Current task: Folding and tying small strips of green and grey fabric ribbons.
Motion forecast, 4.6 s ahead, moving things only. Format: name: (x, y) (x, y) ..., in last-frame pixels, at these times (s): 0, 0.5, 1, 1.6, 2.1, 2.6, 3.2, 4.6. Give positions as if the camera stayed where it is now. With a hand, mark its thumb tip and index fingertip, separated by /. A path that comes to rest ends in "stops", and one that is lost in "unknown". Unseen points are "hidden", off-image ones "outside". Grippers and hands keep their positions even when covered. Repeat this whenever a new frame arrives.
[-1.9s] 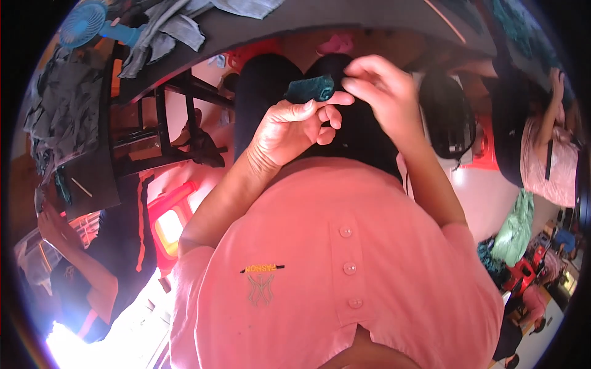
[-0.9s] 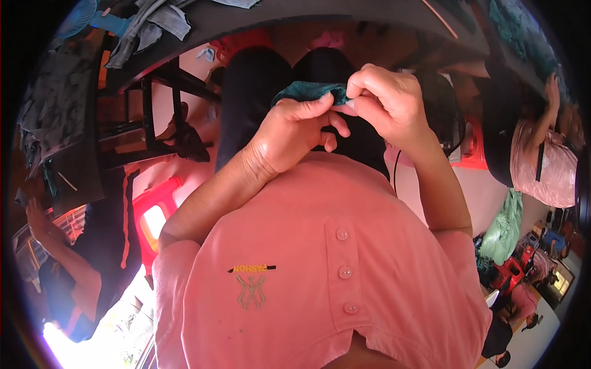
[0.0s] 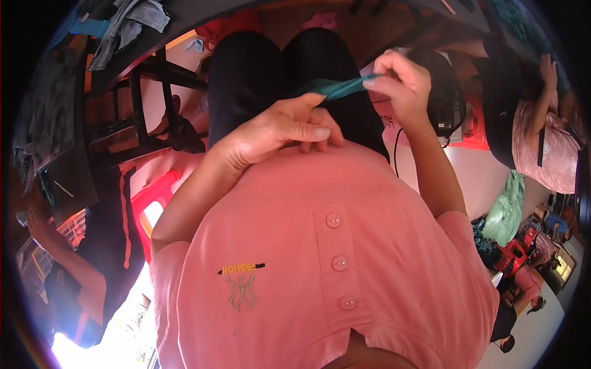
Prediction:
dark green fabric strip: (340, 89) (333, 83) (369, 74) (346, 88) outside outside stops
grey fabric strip with green inside: outside outside outside outside outside outside outside (339, 39)
left hand: (323, 118)/(330, 115) (345, 136)/(328, 131) (322, 108)/(332, 84) (308, 98)/(315, 90) outside outside outside (321, 30)/(325, 30)
right hand: (368, 81)/(380, 77) (333, 77)/(331, 70) (383, 57)/(389, 62) (365, 60)/(363, 64) (437, 6)/(435, 20) outside outside (342, 19)/(347, 17)

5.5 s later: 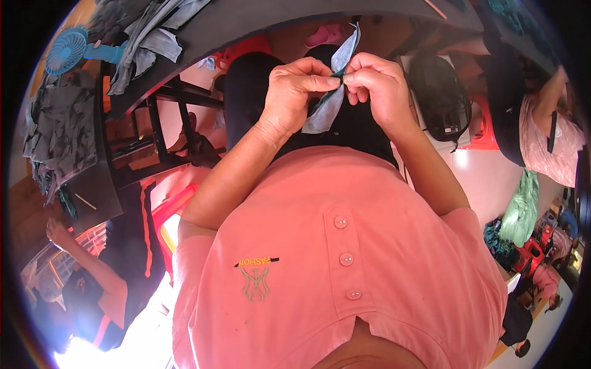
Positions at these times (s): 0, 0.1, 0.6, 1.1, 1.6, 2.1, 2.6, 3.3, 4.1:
grey fabric strip with green inside: (336, 81) (338, 82) (333, 90) (328, 85) (327, 83) (337, 85) (351, 85) (350, 96) (347, 101)
left hand: (335, 83)/(331, 80) (335, 85)/(333, 81) (333, 86)/(330, 84) (326, 84)/(326, 83) (327, 89)/(327, 87) (331, 86)/(330, 83) (346, 91)/(347, 89) (346, 99)/(348, 97) (343, 89)/(346, 89)
right hand: (350, 76)/(350, 82) (351, 75)/(351, 80) (347, 84)/(343, 87) (335, 89)/(335, 90) (333, 89)/(333, 93) (344, 88)/(345, 95) (360, 93)/(364, 94) (358, 96)/(365, 102) (360, 95)/(361, 98)

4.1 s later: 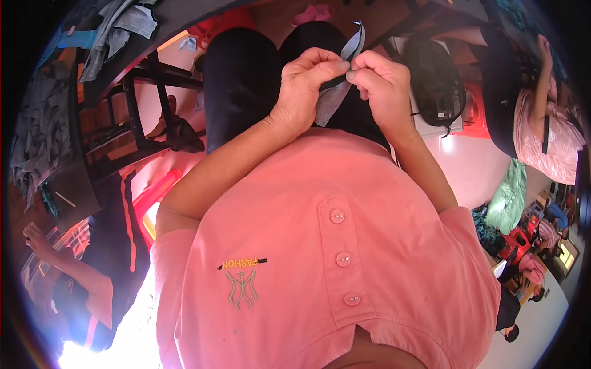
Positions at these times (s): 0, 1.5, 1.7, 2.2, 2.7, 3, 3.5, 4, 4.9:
grey fabric strip with green inside: (340, 79) (340, 65) (334, 77) (333, 61) (337, 54) (327, 60) (323, 75) (326, 81) (317, 69)
left hand: (337, 66)/(340, 66) (331, 70)/(331, 69) (331, 67)/(334, 65) (327, 66)/(324, 63) (324, 55)/(343, 46) (320, 55)/(324, 48) (321, 68)/(335, 59) (321, 78)/(337, 67) (311, 68)/(327, 57)
right hand: (355, 73)/(356, 77) (344, 74)/(344, 74) (345, 78)/(346, 79) (341, 72)/(341, 72) (336, 69)/(339, 68) (336, 60)/(343, 54) (334, 79)/(338, 77) (332, 86)/(339, 85) (326, 79)/(331, 78)

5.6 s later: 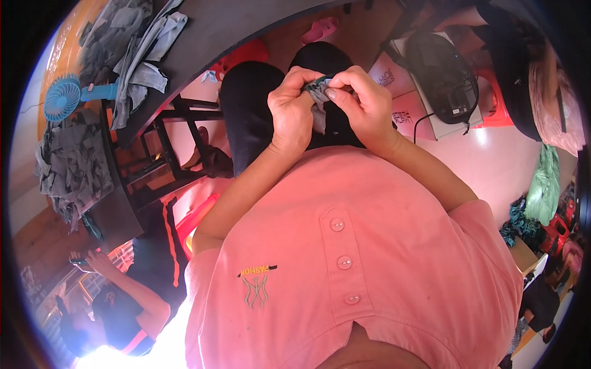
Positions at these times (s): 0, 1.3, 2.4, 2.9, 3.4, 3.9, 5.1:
grey fabric strip with green inside: (319, 93) (325, 99) (319, 101) (330, 109) (342, 124) (328, 93) (330, 107)
left hand: (317, 92)/(323, 82) (321, 96)/(330, 88) (321, 97)/(328, 87) (317, 96)/(319, 85) (328, 106)/(336, 99) (329, 94)/(330, 91) (333, 116)/(333, 143)
right hand: (334, 90)/(337, 84) (342, 90)/(339, 82) (335, 99)/(341, 87) (331, 89)/(328, 78) (345, 99)/(342, 85) (331, 90)/(334, 85) (290, 85)/(292, 82)

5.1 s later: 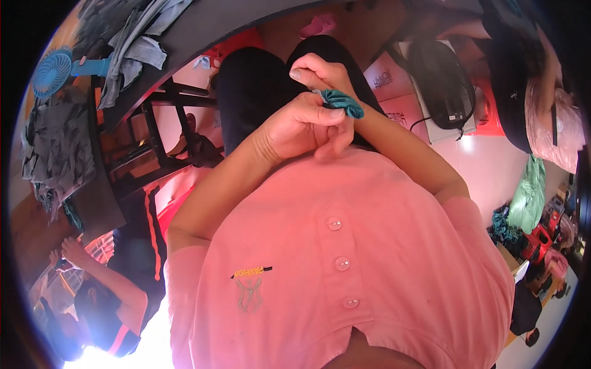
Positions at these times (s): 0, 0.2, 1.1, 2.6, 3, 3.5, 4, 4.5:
grey fabric strip with green inside: (340, 101) (312, 75) (312, 83) (320, 107) (321, 119) (311, 118) (324, 143) (310, 149)
left hand: (343, 111)/(339, 138) (305, 77)/(317, 102) (323, 85)/(335, 107) (313, 93)/(329, 131) (312, 100)/(325, 139) (308, 116)/(314, 148) (333, 163)/(335, 159) (326, 131)/(332, 134)
right hand: (295, 75)/(296, 73) (328, 63)/(326, 53) (357, 95)/(362, 92) (359, 125)/(362, 118) (347, 130)/(359, 122) (341, 129)/(350, 118) (336, 129)/(329, 125) (332, 141)/(329, 133)

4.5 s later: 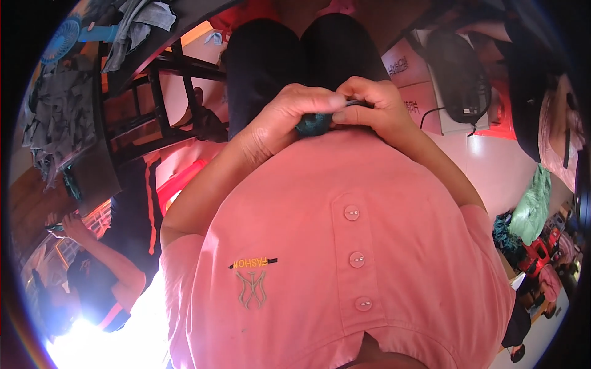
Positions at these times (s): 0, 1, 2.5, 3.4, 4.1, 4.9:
grey fabric strip with green inside: (319, 120) (367, 88) (354, 88) (347, 68) (325, 38) (331, 42)
left hand: (337, 101)/(343, 106) (370, 96)/(362, 111) (333, 95)/(347, 88) (346, 78)/(350, 71) (316, 56)/(318, 44) (320, 50)/(322, 43)
right hand: (343, 113)/(340, 106) (382, 87)/(379, 78) (359, 62)/(381, 72) (333, 46)/(359, 56) (332, 48)/(341, 47) (327, 55)/(331, 60)

